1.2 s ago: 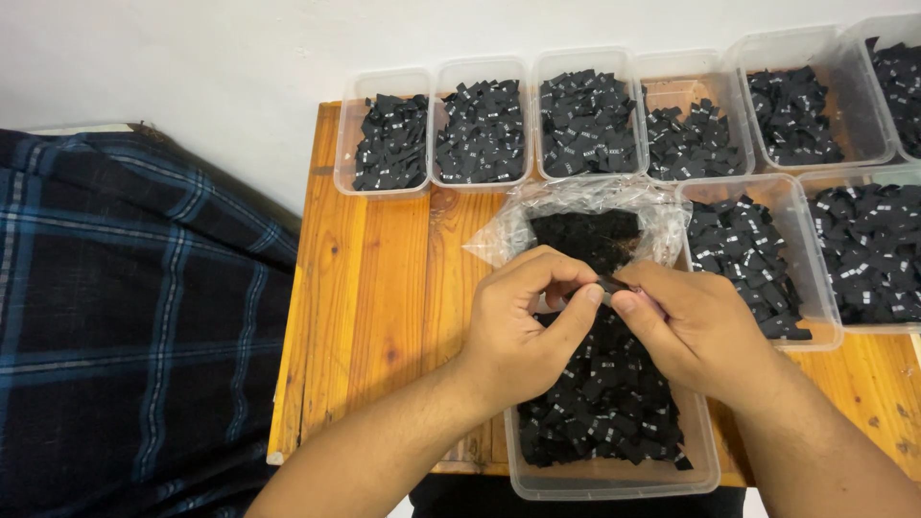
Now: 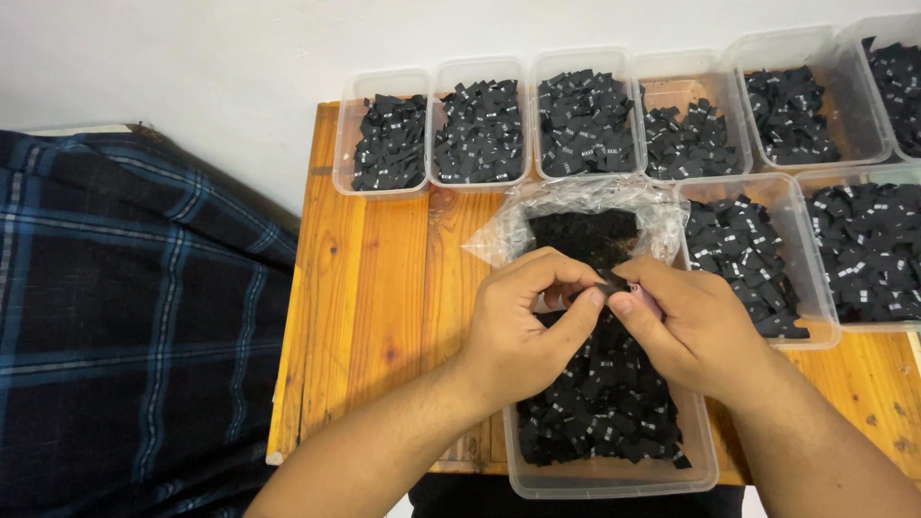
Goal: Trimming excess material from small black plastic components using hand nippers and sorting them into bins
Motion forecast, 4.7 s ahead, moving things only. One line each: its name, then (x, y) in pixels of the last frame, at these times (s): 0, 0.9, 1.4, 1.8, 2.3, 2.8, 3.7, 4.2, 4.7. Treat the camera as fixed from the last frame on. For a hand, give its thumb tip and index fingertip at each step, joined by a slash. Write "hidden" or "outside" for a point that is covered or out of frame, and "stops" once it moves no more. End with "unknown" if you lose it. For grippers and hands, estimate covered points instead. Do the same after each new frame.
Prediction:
pink-handled nippers: (640, 295) (641, 298) (641, 298) (641, 299) (640, 298) (642, 302) (661, 294) (691, 288) (691, 288)
small black component: (607, 286) (607, 290) (607, 290) (606, 290) (606, 291) (612, 295) (598, 271) (578, 257) hidden
left hand: (598, 287)/(604, 295) (601, 292)/(608, 297) (601, 293)/(609, 297) (601, 293)/(606, 300) (601, 293)/(609, 297) (604, 297)/(613, 296) (592, 280)/(591, 242) (570, 266)/(566, 244) (465, 180)/(472, 171)
right hand: (620, 300)/(616, 291) (617, 304)/(615, 293) (616, 304)/(615, 293) (618, 305)/(613, 290) (617, 304)/(614, 289) (613, 323)/(616, 288) (624, 295)/(623, 283) (648, 284)/(647, 273) (650, 285)/(650, 274)

